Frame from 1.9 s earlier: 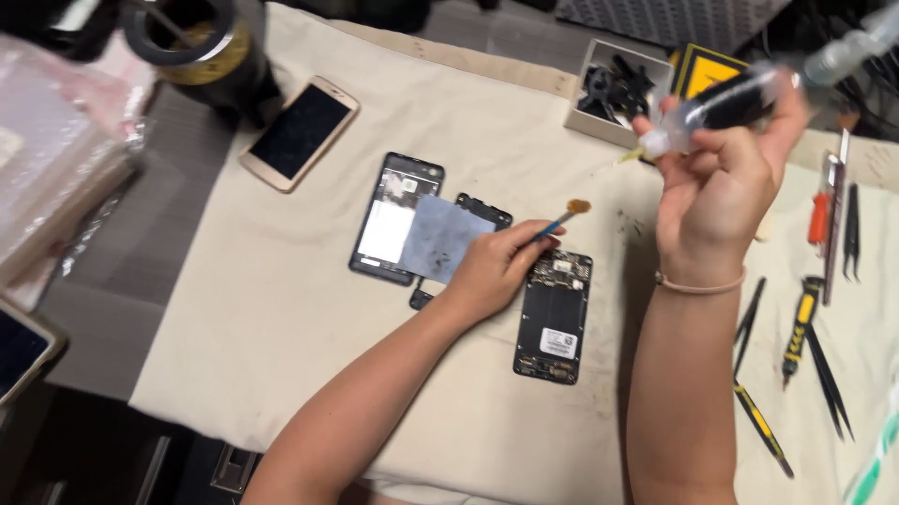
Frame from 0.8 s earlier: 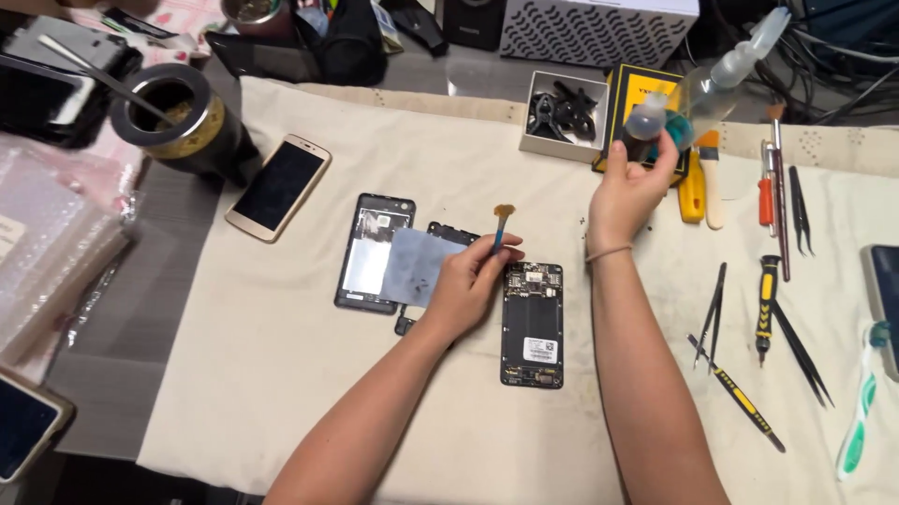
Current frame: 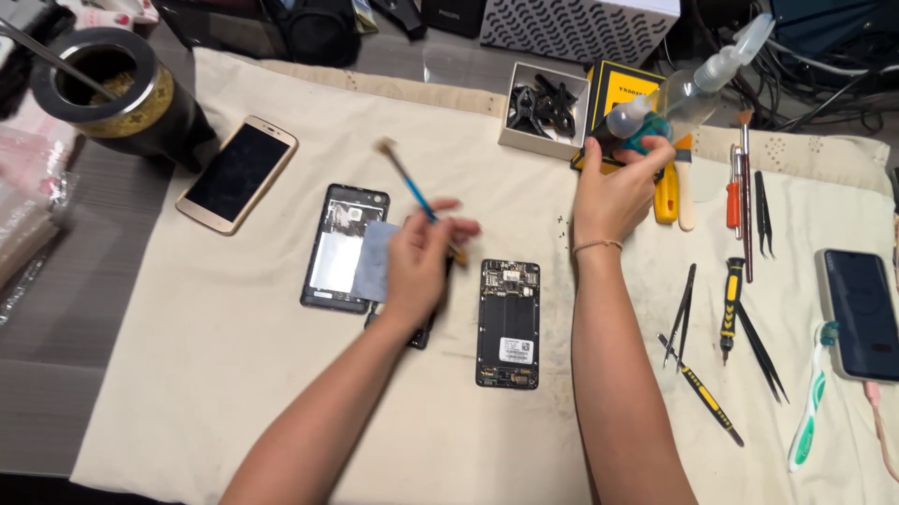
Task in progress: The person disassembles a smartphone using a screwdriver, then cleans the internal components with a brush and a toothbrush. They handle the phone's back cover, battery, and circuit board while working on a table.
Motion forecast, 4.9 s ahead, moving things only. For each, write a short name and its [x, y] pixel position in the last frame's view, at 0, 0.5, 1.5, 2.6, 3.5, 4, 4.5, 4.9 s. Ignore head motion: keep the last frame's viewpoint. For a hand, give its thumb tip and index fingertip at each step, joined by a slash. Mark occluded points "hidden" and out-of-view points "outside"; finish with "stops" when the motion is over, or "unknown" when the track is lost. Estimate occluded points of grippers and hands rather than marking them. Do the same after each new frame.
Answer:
small dropper bottle with dark contents: [620, 122] [597, 148] [597, 148] [597, 148] hidden hidden hidden hidden
blue double-ended brush: [420, 201] [516, 295] [597, 299] [571, 316] [578, 314] [610, 294] [611, 302] [617, 350]
opened phone body with exposed circuit board: [508, 324] [508, 324] [523, 310] [522, 296] [525, 307] [528, 308] [533, 311] [538, 309]
left hand: [445, 221]/[457, 202] [526, 333]/[518, 254] [542, 380]/[481, 266] [518, 358]/[498, 271] [519, 359]/[496, 270] [523, 360]/[504, 266] [529, 363]/[507, 279] [534, 356]/[508, 278]
right hand: [590, 144]/[643, 144] [495, 267]/[503, 245] [554, 283]/[535, 293] [517, 303]/[509, 313] [526, 318]/[526, 329] [553, 297]/[549, 312] [552, 288]/[551, 300] [560, 333]/[558, 347]

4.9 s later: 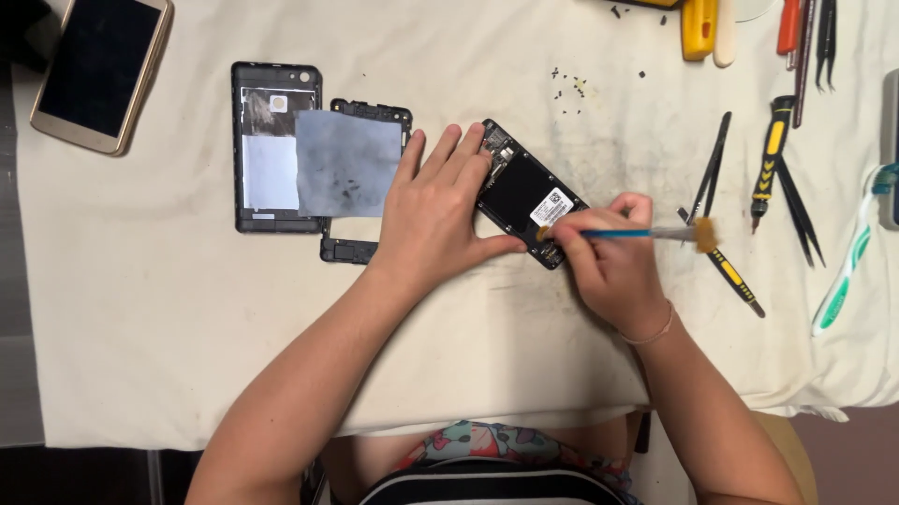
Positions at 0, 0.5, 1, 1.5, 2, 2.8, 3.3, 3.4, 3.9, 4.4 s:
blue double-ended brush: [627, 233] [614, 225] [624, 243] [653, 276] [660, 277] [713, 227] [681, 194] [676, 170] [604, 113] [644, 130]
left hand: [527, 251]/[487, 159] [494, 231]/[486, 162] [497, 230]/[487, 160] [524, 249]/[486, 162] [522, 246]/[488, 159] stops
right hand: [557, 221]/[555, 238] [548, 225]/[545, 244] [553, 233]/[548, 250] [581, 245]/[569, 252] [594, 241]/[579, 259] [642, 208]/[609, 223] [611, 182]/[589, 200] [605, 164]/[583, 186] [532, 110]/[517, 129] [568, 133]/[554, 153]

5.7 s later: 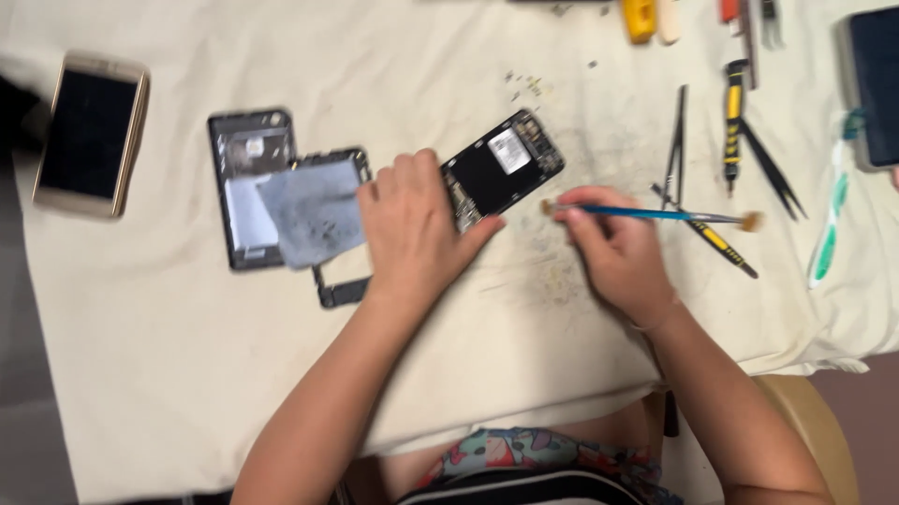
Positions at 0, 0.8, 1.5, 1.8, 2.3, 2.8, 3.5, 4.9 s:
blue double-ended brush: [650, 215] [564, 241] [626, 152] [711, 137] [735, 177] [733, 185] stops
opened phone body with exposed circuit board: [497, 168] [492, 181] [490, 185] [494, 185] [491, 185] stops
left hand: [496, 232]/[431, 171] [470, 253]/[432, 203] [471, 256]/[433, 202] [471, 255]/[434, 199] [470, 253]/[437, 194] [476, 261]/[435, 200] [478, 272]/[437, 199] [477, 270]/[436, 200]
right hand: [569, 209]/[561, 199] [499, 243]/[492, 238] [557, 162]/[550, 157] [659, 180]/[663, 210] [689, 216]/[710, 226] [549, 163]/[550, 160] [483, 186]/[481, 192] [478, 183]/[477, 185]

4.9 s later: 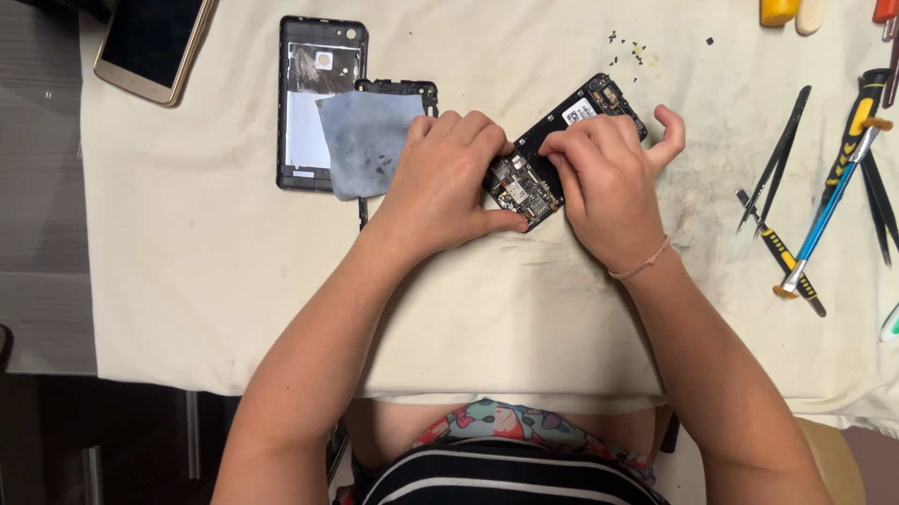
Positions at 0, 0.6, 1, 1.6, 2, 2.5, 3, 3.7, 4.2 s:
green and white toothbrush: [892, 323] [892, 323] [892, 323] [892, 323] [892, 323] [892, 323] outside [665, 239] [627, 168]
left hand: [527, 237]/[502, 153] [525, 229]/[500, 156] [526, 230]/[502, 157] [528, 231]/[502, 154] [525, 231]/[505, 149] [545, 251]/[564, 136] [680, 324]/[686, 209] [570, 272]/[568, 226] [553, 271]/[543, 214]
right hand: [551, 145]/[548, 147] [545, 144]/[549, 161] [543, 133]/[556, 156] [585, 173]/[592, 184] [676, 227]/[671, 225] [721, 263]/[697, 230] [879, 237]/outside [645, 260]/[638, 207] [635, 203]/[611, 151]

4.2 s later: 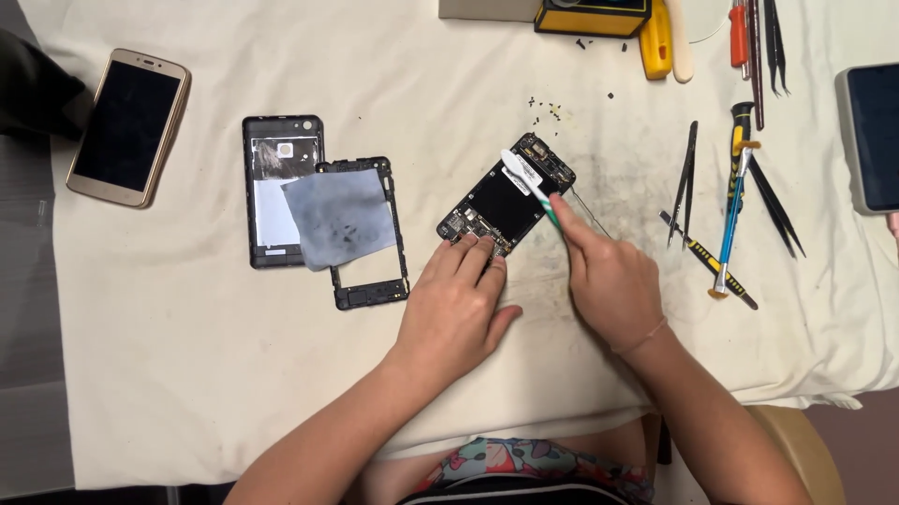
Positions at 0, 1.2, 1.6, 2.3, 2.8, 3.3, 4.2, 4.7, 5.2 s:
green and white toothbrush: [556, 219] [568, 287] [598, 240] [564, 278] [556, 266] [524, 268] [512, 297] [521, 273] [515, 257]
left hand: [517, 310]/[500, 261] [523, 321]/[503, 247] [520, 323]/[503, 251] [520, 323]/[504, 251] [518, 333]/[483, 263] [494, 352]/[486, 259] [485, 399]/[485, 277] [484, 391]/[491, 272] [479, 382]/[491, 270]
right hand: [577, 240]/[548, 199] [587, 307]/[562, 270] [613, 261]/[595, 219] [585, 305]/[563, 268] [577, 290]/[552, 250] [547, 290]/[523, 257] [544, 325]/[504, 283] [553, 303]/[512, 259] [545, 281]/[510, 239]

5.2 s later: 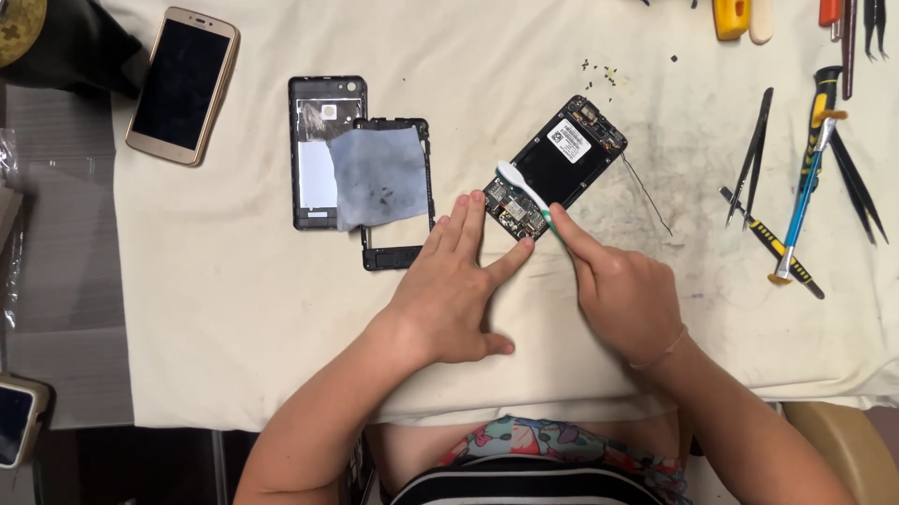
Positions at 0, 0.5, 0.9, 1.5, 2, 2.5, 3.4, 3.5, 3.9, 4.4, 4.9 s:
green and white toothbrush: [556, 227] [571, 254] [556, 251] [566, 272] [580, 269] [579, 263] [574, 240] [560, 230] [612, 163] [578, 231] [631, 187]
left hand: [513, 353]/[529, 241] [503, 349]/[528, 238] [500, 352]/[527, 240] [503, 366]/[529, 248] [517, 379]/[527, 249] [515, 362]/[527, 230] [518, 326]/[522, 231] [517, 325]/[523, 231] [514, 323]/[521, 233] [513, 324]/[522, 232] [515, 315]/[520, 229]
right hand: [586, 254]/[551, 210] [603, 284]/[567, 241] [587, 283]/[553, 237] [600, 302]/[562, 258] [606, 300]/[579, 256] [611, 298]/[580, 249] [606, 279]/[571, 228] [585, 259]/[551, 211] [637, 189]/[606, 142] [606, 266]/[571, 218] [659, 223]/[629, 178]

